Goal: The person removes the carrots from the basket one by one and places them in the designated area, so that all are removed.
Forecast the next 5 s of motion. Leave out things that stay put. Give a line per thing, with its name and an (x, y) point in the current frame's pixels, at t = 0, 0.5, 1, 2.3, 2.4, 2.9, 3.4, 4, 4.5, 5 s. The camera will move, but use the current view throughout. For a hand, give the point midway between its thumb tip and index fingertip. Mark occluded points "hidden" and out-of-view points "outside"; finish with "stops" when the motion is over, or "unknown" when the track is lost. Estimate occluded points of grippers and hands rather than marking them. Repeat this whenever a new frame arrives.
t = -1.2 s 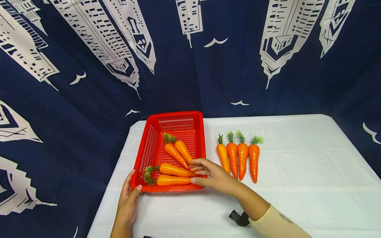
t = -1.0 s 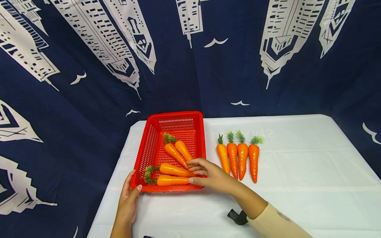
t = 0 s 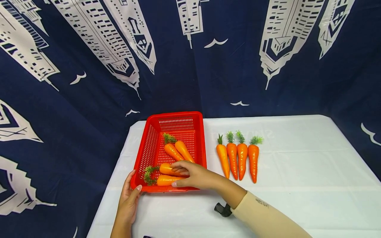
orange toy carrot with green top: (170, 180) (170, 180) (170, 180) (169, 181) (169, 181) (168, 181) (167, 180) (166, 179) (165, 177) (165, 174)
right hand: (175, 175) (170, 176) (169, 178) (170, 181) (170, 181) (171, 182) (171, 184) (169, 181) (168, 179) (168, 175)

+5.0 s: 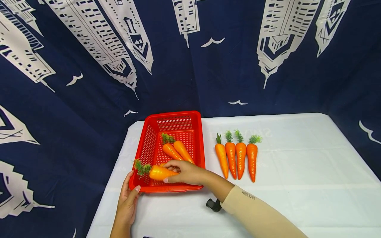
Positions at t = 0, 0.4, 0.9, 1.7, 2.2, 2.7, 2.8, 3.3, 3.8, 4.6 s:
orange toy carrot with green top: (163, 174) (164, 169) (167, 163) (171, 156) (179, 149) (183, 146) (184, 146) (191, 146) (200, 146) (219, 147)
right hand: (167, 175) (168, 169) (171, 164) (175, 157) (182, 149) (187, 147) (188, 146) (194, 146) (203, 147) (222, 146)

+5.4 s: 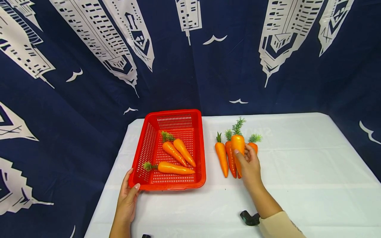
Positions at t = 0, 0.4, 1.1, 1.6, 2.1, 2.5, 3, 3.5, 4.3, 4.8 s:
orange toy carrot with green top: (238, 147) (250, 147) (261, 150) (265, 153) (266, 154) stops
right hand: (242, 146) (254, 146) (267, 149) (271, 151) (271, 153) (271, 153) (272, 153) (275, 152) (269, 148) (260, 148)

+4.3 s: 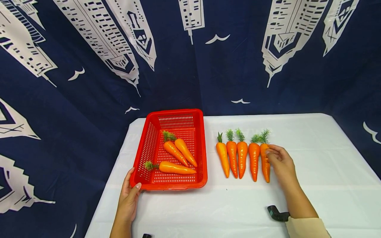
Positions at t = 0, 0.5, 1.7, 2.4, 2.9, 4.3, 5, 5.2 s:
right hand: (272, 148) (262, 148) (240, 153) (228, 154) (220, 155) (192, 161) (181, 163) (179, 163)

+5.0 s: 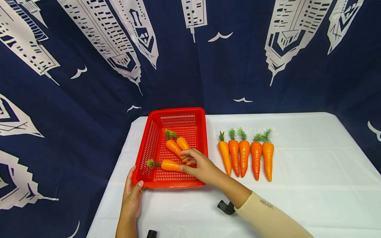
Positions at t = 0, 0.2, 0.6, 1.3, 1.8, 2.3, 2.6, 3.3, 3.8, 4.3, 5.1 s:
orange toy carrot with green top: (174, 166) (174, 166) (174, 166) (174, 166) (172, 166) (172, 168) (171, 174) (169, 177) (167, 176) (166, 175) (165, 171)
right hand: (183, 161) (181, 162) (177, 161) (170, 166) (169, 170) (170, 171) (170, 172) (171, 177) (170, 179) (169, 180) (167, 173)

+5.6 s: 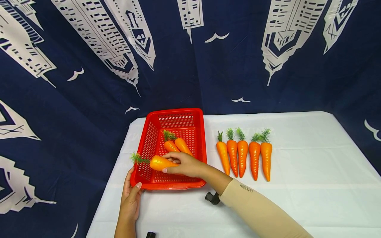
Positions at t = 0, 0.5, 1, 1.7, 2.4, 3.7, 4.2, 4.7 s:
orange toy carrot with green top: (163, 165) (166, 157) (171, 149) (184, 141) (195, 141) (222, 143) (236, 144) (251, 146)
right hand: (166, 165) (169, 157) (174, 149) (187, 141) (197, 141) (225, 142) (239, 143) (255, 144)

